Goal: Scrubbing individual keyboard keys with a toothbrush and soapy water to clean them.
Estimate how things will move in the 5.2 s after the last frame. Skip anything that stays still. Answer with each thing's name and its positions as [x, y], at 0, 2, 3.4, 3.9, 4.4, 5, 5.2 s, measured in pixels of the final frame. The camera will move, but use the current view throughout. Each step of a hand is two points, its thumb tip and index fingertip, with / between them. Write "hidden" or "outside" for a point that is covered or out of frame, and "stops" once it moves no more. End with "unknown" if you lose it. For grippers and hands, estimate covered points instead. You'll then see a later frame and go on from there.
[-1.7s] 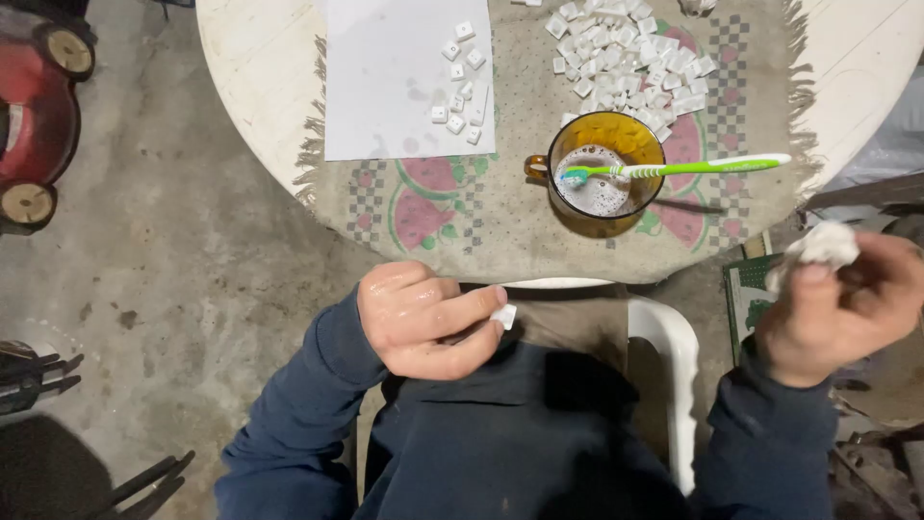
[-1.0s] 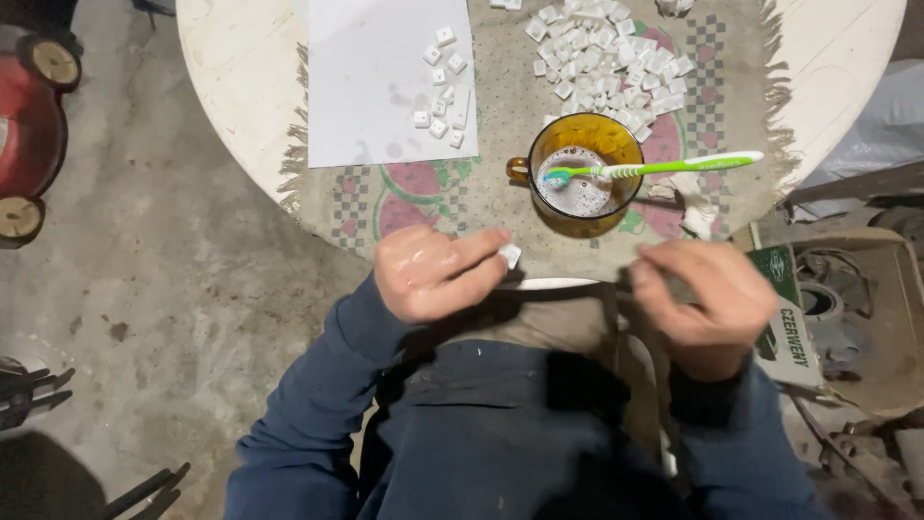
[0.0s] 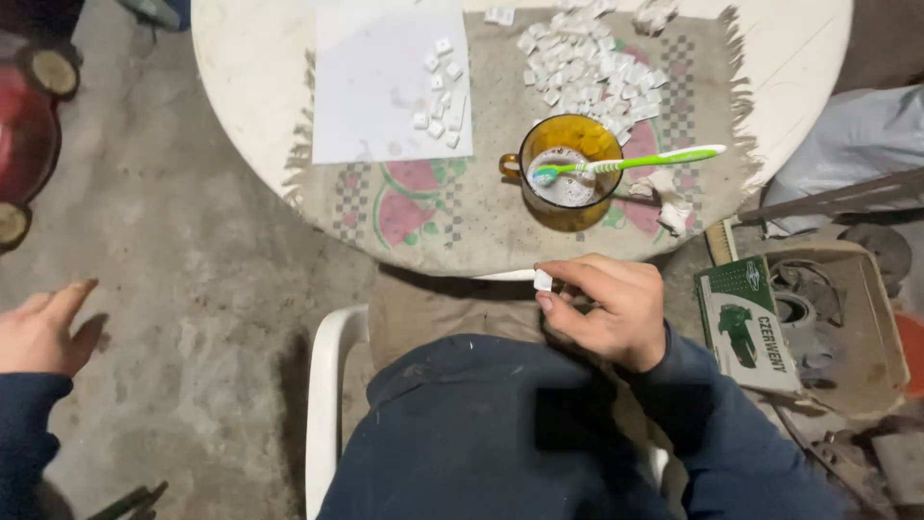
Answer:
white keycap: [543, 280] hidden [404, 100] [404, 100] [455, 68] [596, 19] [654, 33]
green and white toothbrush: [628, 163] [628, 163] [628, 163] [628, 163] [617, 160] [666, 148] [651, 172]
left hand: [93, 320]/[87, 282] outside [830, 456]/outside [438, 189]/[441, 143] [466, 182]/[464, 162] [546, 173]/[552, 143] [571, 146]/[575, 120]
right hand: [544, 276]/[547, 251] outside unknown

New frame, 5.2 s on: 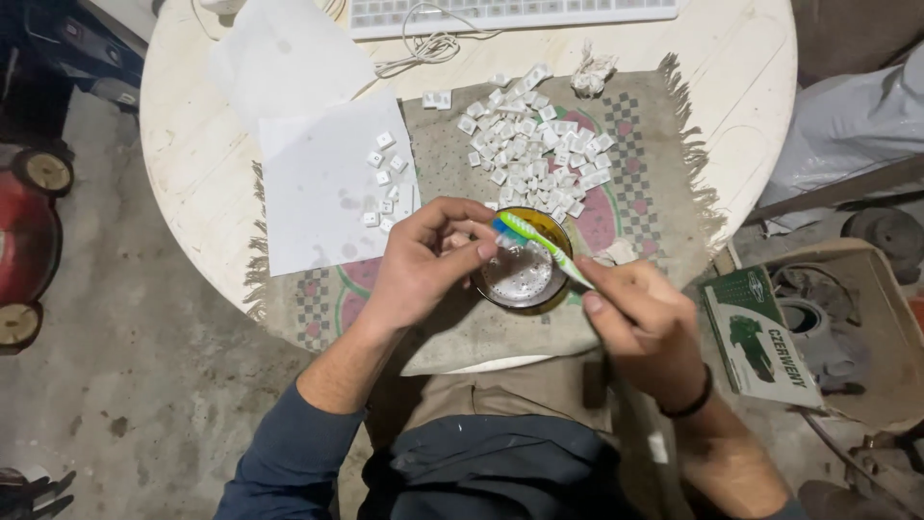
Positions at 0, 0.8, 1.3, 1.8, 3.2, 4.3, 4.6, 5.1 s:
white keycap: [498, 240] [522, 276] [536, 298] [512, 286] [500, 276] [494, 274] [495, 275] [490, 288]
green and white toothbrush: [569, 269] [668, 344] [605, 328] [575, 326] [557, 327] stops
left hand: [489, 250]/[490, 221] [539, 263]/[542, 253] [534, 248]/[521, 223] [510, 230]/[513, 198] [510, 227]/[514, 171] [500, 210]/[494, 185] [497, 212]/[513, 182] [492, 238]/[484, 159]
right hand: [589, 294]/[582, 258] [650, 293]/[661, 261] [605, 293]/[609, 264] [576, 294]/[584, 265] [563, 290]/[565, 268] [565, 288]/[572, 266] [563, 288]/[568, 267] [556, 293]/[559, 273]

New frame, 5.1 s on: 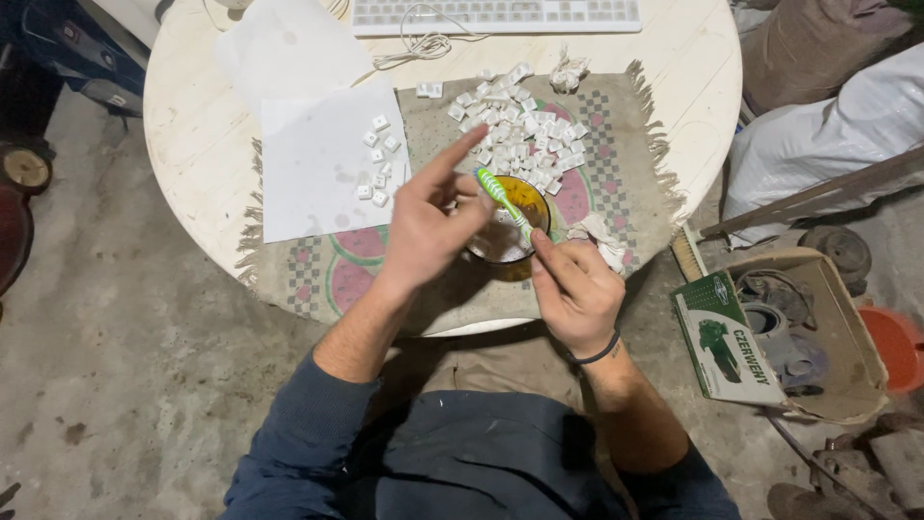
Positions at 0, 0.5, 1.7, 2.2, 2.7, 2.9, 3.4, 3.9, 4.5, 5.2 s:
white keycap: [476, 174] [471, 183] [472, 172] [473, 179] [470, 194] [468, 193] [463, 190] [459, 187] [469, 199] [481, 212]
green and white toothbrush: [530, 234] [527, 235] [530, 236] [537, 238] [539, 234] [537, 233] [535, 235] [538, 238] [509, 241] [550, 241]
left hand: [478, 198]/[473, 127] [479, 202]/[468, 126] [476, 186]/[461, 162] [473, 187]/[478, 135] [472, 202]/[460, 103] [480, 208]/[472, 105] [486, 223]/[480, 119] [463, 205]/[446, 112] [480, 261]/[502, 185] [478, 226]/[479, 192]
right hand: [537, 257]/[539, 234] [538, 258]/[539, 237] [537, 259]/[543, 234] [544, 257]/[551, 235] [548, 256]/[551, 232] [551, 255]/[553, 232] [549, 255]/[551, 237] [549, 255]/[551, 240] [499, 263]/[492, 225] [525, 259]/[542, 225]

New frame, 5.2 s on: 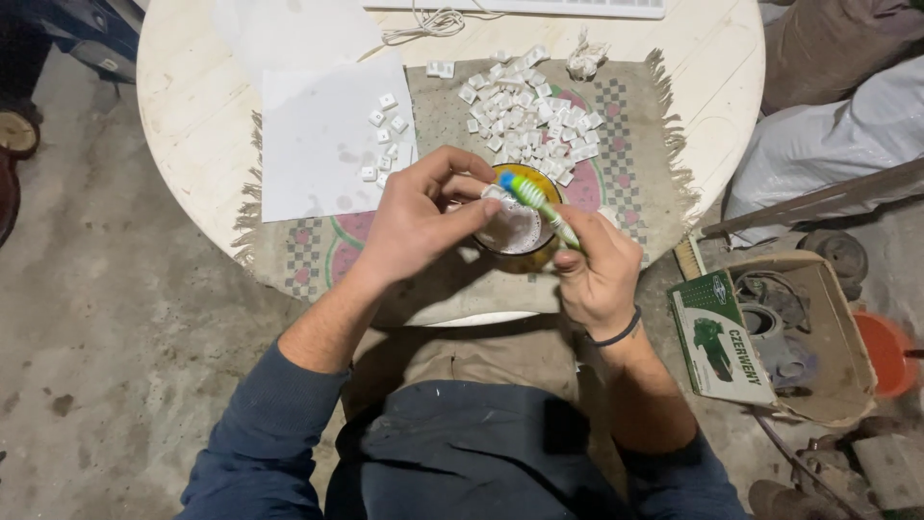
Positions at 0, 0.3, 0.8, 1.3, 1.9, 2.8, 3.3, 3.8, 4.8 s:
white keycap: [492, 195] [485, 195] [473, 196] [469, 206] [451, 208] [481, 261] [460, 244] [505, 175] [493, 158]
green and white toothbrush: [563, 228] [540, 231] [550, 234] [545, 238] [602, 204] [564, 212] [561, 208] [572, 227] [558, 220]
left hand: [489, 210]/[491, 174] [474, 214]/[485, 151] [479, 213]/[482, 144] [471, 221]/[480, 161] [441, 214]/[443, 188] [480, 270]/[474, 251] [460, 255]/[452, 240] [507, 189]/[486, 174] [488, 158]/[489, 144]
right hand: [537, 245]/[555, 211] [542, 234]/[548, 219] [547, 239]/[555, 208] [545, 245]/[553, 214] [602, 223]/[606, 201] [586, 222]/[589, 205] [577, 216]/[586, 206] [580, 246]/[591, 219] [569, 239]/[577, 218]

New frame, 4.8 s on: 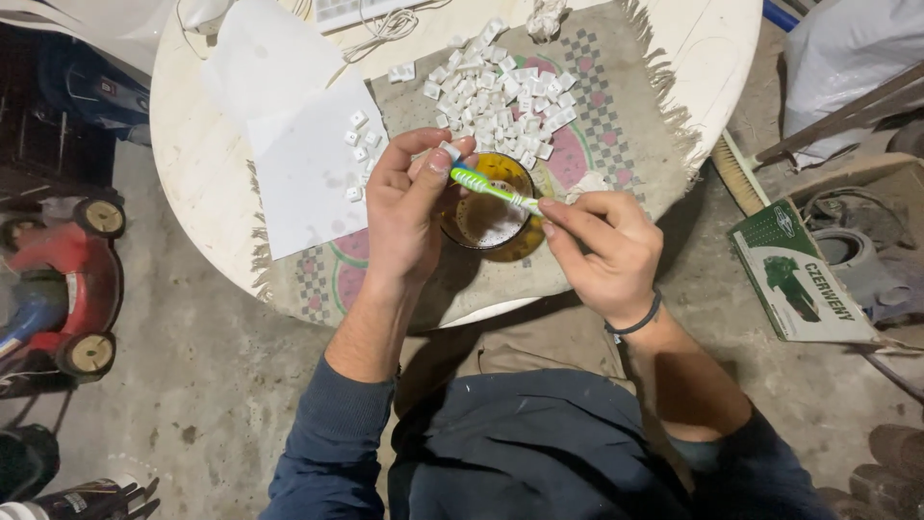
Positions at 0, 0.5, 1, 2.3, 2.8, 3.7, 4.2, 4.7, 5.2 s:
white keycap: [449, 153] [450, 162] [457, 231] [425, 268] [434, 371] hidden hidden hidden hidden
green and white toothbrush: [531, 205] [534, 198] [557, 208] [528, 180] stops
crumpled white tissue: [555, 203] [555, 203] [555, 203] [611, 213] [612, 277] [463, 331] [472, 328] [498, 308] [468, 314]
left hand: [441, 156]/[444, 138] [445, 167]/[444, 148] [460, 234]/[456, 212] [422, 278]/[419, 257] [430, 375]/[419, 346] [447, 339]/[450, 324] [450, 331]/[439, 310] [456, 321]/[452, 303] [470, 323]/[478, 296]
right hand: [550, 223]/[549, 201] [557, 218]/[557, 196] [588, 221]/[581, 202] [640, 230]/[645, 220] [648, 294]/[662, 276] [501, 342]/[486, 317] [493, 338]/[488, 312] [520, 321]/[517, 295] [480, 317]/[480, 298]

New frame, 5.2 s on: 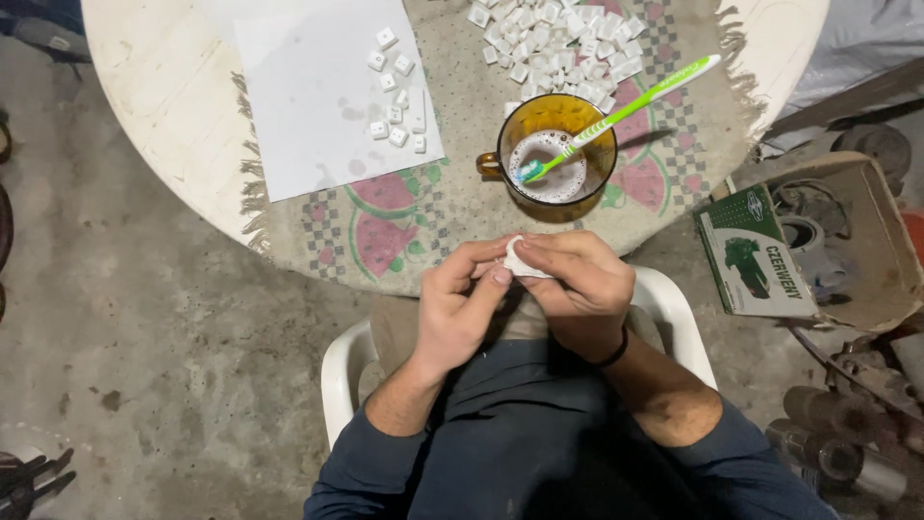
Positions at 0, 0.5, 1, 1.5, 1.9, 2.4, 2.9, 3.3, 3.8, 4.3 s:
crumpled white tissue: [524, 260] [521, 257] [520, 258] [524, 261] [522, 258] [525, 261] [536, 258] [529, 264] [541, 283] [537, 270]
left hand: [505, 272]/[514, 244] [493, 266]/[496, 247] [493, 269]/[500, 243] [482, 257]/[495, 241] [494, 262]/[502, 245] [497, 271]/[491, 256] [496, 271]/[484, 258] [506, 272]/[492, 252] [510, 285]/[507, 263] [506, 280]/[500, 258]

